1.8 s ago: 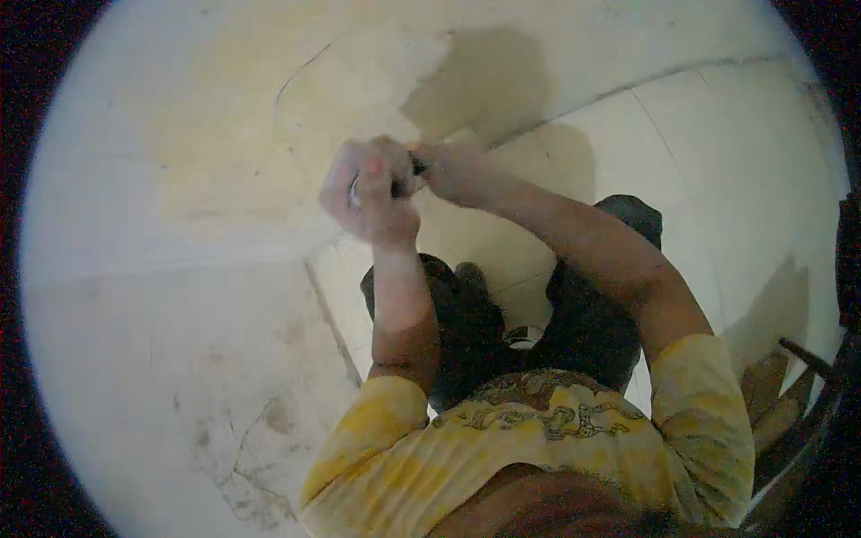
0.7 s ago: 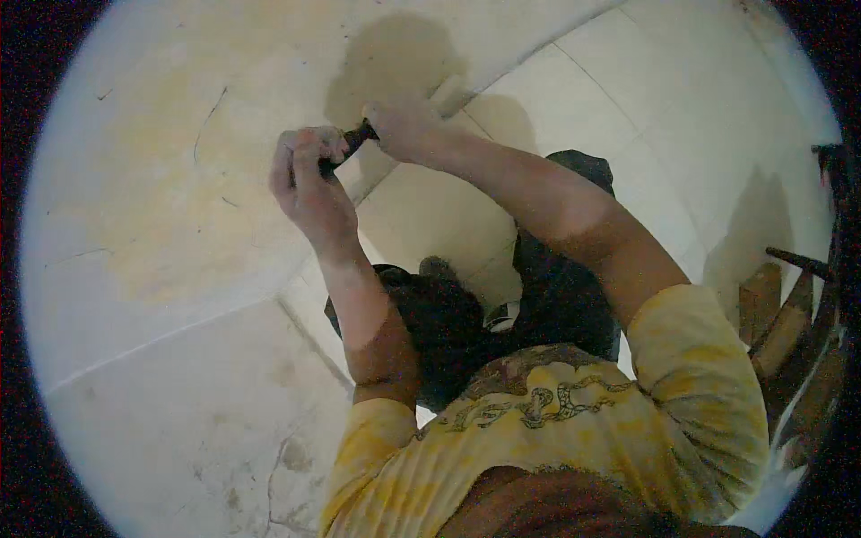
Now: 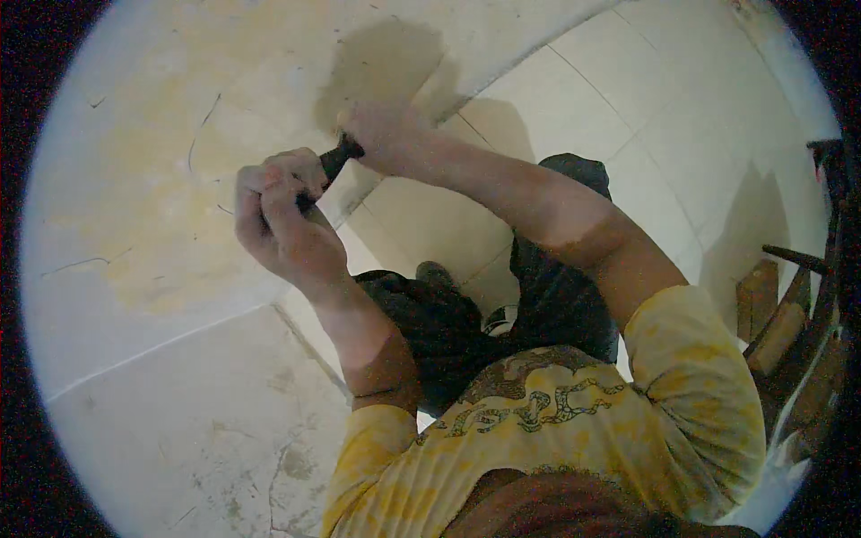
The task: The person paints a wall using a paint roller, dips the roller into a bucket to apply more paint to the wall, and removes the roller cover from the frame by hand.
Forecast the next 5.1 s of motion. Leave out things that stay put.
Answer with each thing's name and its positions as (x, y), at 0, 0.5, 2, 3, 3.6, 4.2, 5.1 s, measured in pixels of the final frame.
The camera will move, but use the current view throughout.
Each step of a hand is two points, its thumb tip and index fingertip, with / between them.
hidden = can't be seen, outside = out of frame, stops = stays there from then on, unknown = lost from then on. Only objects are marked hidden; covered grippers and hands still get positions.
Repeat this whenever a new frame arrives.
long-handled paint roller: (347, 147) (345, 135) (377, 120) (211, 318) (266, 282) (319, 265) (382, 196)
left hand: (272, 171)/(287, 191) (229, 206)/(264, 220) (352, 78)/(362, 106) (178, 391)/(191, 382) (207, 276)/(225, 281) (296, 304)/(296, 290) (292, 297)/(310, 294)
right hand: (354, 145)/(358, 132) (339, 130)/(344, 116) (353, 133)/(343, 102) (647, 434)/(616, 424) (683, 336)/(663, 317) (325, 257)/(311, 225) (362, 140)/(365, 134)

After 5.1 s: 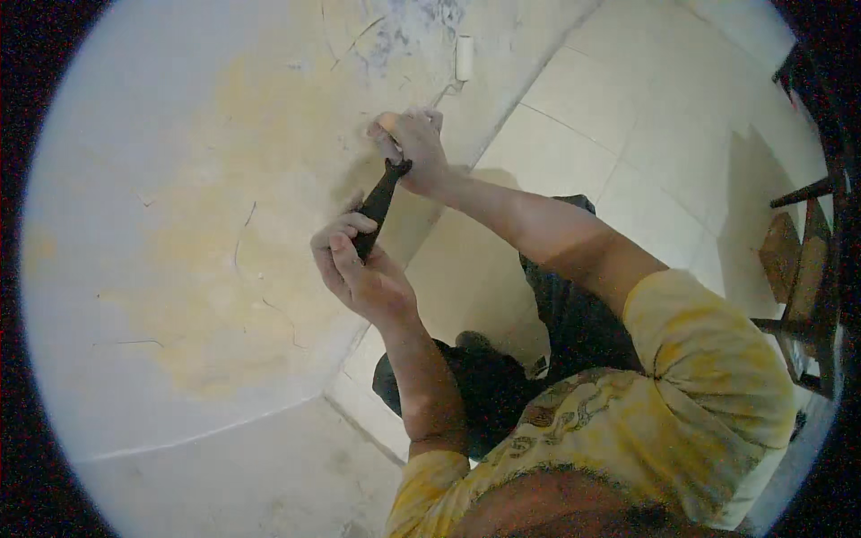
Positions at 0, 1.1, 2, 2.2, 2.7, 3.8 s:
long-handled paint roller: (401, 159) (396, 182) (405, 169) (408, 149) (371, 160) (351, 204)
left hand: (334, 230)/(350, 230) (323, 316)/(358, 324) (343, 317)/(385, 320) (360, 328)/(402, 321) (295, 386)/(340, 382) (290, 492)/(342, 470)
right hand: (379, 139)/(380, 133) (383, 122)/(415, 90) (389, 110)/(410, 74) (397, 100)/(423, 53) (378, 136)/(403, 76) (379, 172)/(387, 114)

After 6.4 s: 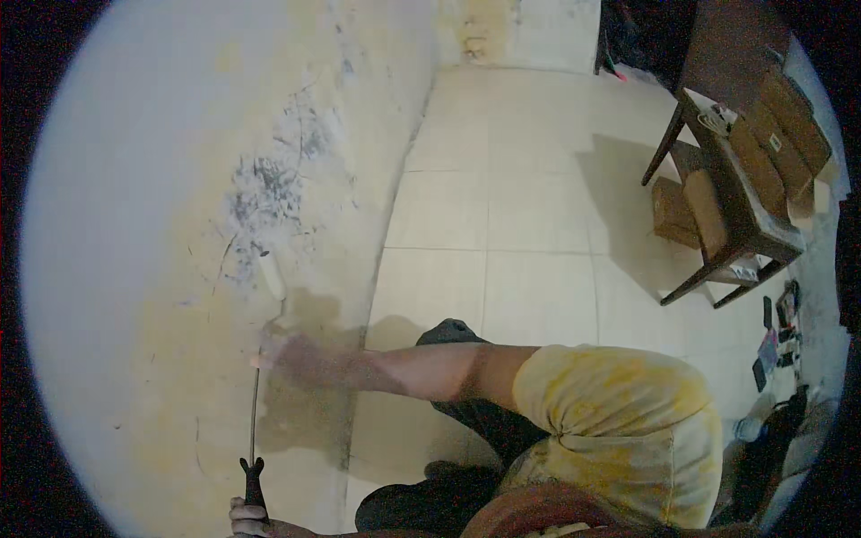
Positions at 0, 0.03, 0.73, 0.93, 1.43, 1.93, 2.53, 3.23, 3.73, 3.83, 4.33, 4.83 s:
long-handled paint roller: (256, 403) (257, 403) (309, 402) (294, 410) (288, 409) (303, 414) (329, 415) (345, 409) (343, 403) (342, 400) (354, 394) (329, 362)
left hand: outside outside (274, 406)/(284, 410) (253, 435)/(264, 429) (251, 415)/(251, 404) (280, 397)/(287, 404) (291, 393)/(295, 397) (298, 390)/(300, 393) (301, 382)/(303, 384) (298, 382)/(298, 382) (297, 375)/(295, 372) (299, 370)/(293, 372)
right hand: (279, 371)/(266, 360) (281, 374)/(269, 364) (311, 403)/(309, 400) (303, 414)/(300, 409) (299, 416)/(292, 416) (298, 419)/(284, 418) (329, 419)/(319, 408) (318, 398)/(304, 397) (314, 389)/(303, 383) (314, 389)/(302, 382) (331, 376)/(322, 372) (340, 343)/(335, 346)

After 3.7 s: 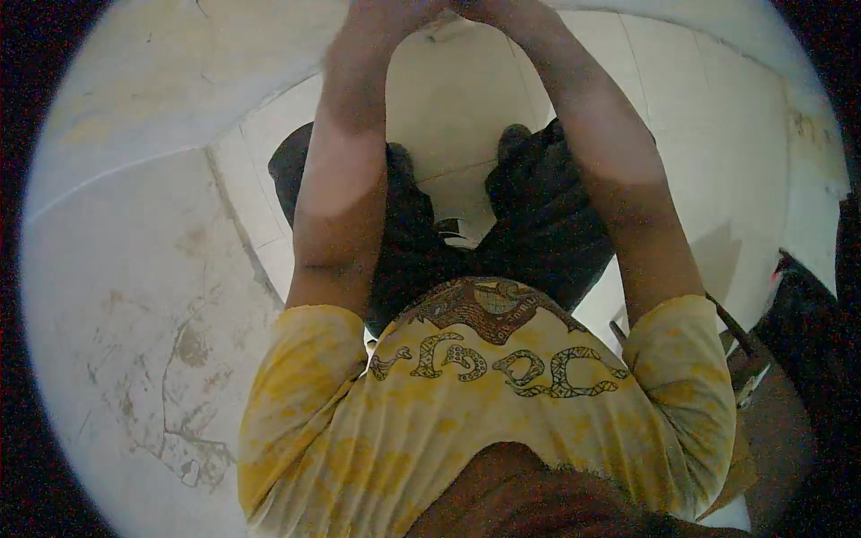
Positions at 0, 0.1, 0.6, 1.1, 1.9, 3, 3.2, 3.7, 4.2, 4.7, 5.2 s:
long-handled paint roller: (445, 19) (453, 16) (465, 28) outside outside outside (422, 5) (256, 36) (240, 23) outside hidden
left hand: outside outside outside outside outside outside outside (117, 121)/(111, 110) (120, 147)/(129, 126) (310, 36)/(296, 40) outside/(288, 6)
right hand: outside outside outside outside outside outside outside (331, 12)/outside outside outside unknown

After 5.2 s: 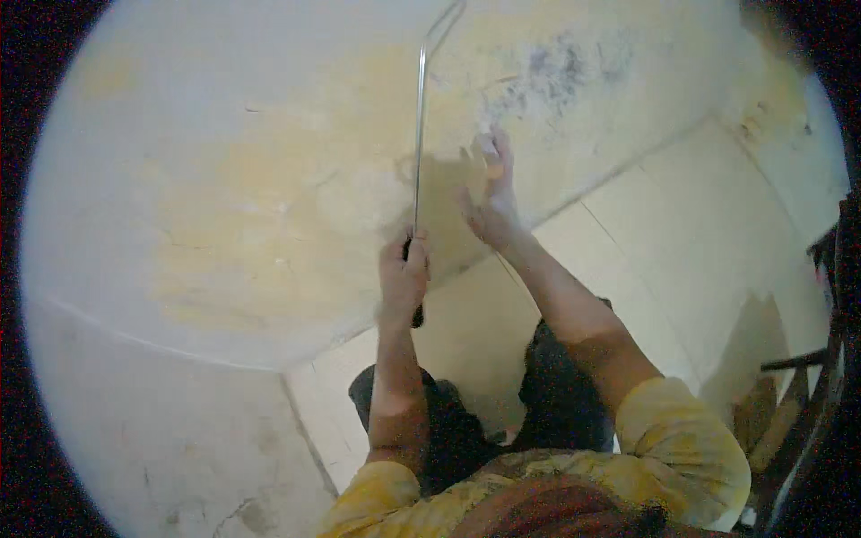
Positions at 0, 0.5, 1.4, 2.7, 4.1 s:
long-handled paint roller: (420, 134) (379, 118) (218, 203) (290, 376) outside
left hand: (424, 229)/(426, 242) (405, 215)/(419, 230) (291, 250)/(315, 259) (325, 415)/(342, 427) outside
right hand: (461, 179)/(481, 135) (423, 235)/(415, 226) (427, 242)/(431, 230) (438, 243)/(438, 238) (410, 245)/(410, 240)

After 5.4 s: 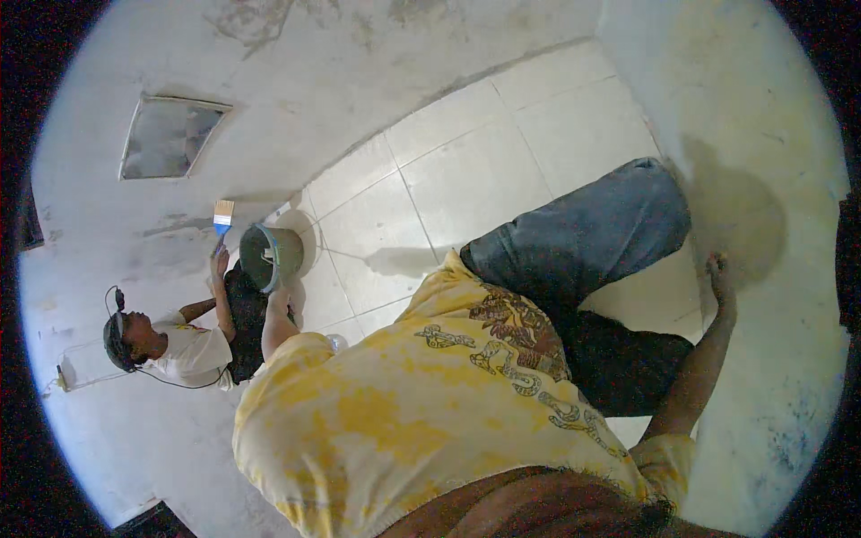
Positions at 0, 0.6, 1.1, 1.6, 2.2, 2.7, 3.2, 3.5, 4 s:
long-handled paint roller: (276, 276) (288, 285) (315, 267) (323, 239) (318, 231) (314, 232) (328, 245) (339, 245) (335, 232)
gray-green paint bucket: (272, 257) (285, 257) (315, 221) (323, 209) stops
left hand: (309, 300)/(314, 305) (305, 303)/(309, 308) (312, 285)/(317, 287) (310, 263)/(310, 262) (309, 251)/(308, 249) (310, 249)/(311, 253) (333, 263)/(332, 271) (347, 256)/(348, 264) (347, 233)/(347, 244)
right hand: (710, 254)/(710, 253) (717, 248)/(716, 248) (712, 255)/(714, 246) (723, 276)/(720, 272) (713, 254)/(712, 252) (718, 243)/(714, 244) (707, 256)/(714, 252) (696, 244)/(698, 241) (701, 252)/(704, 250)

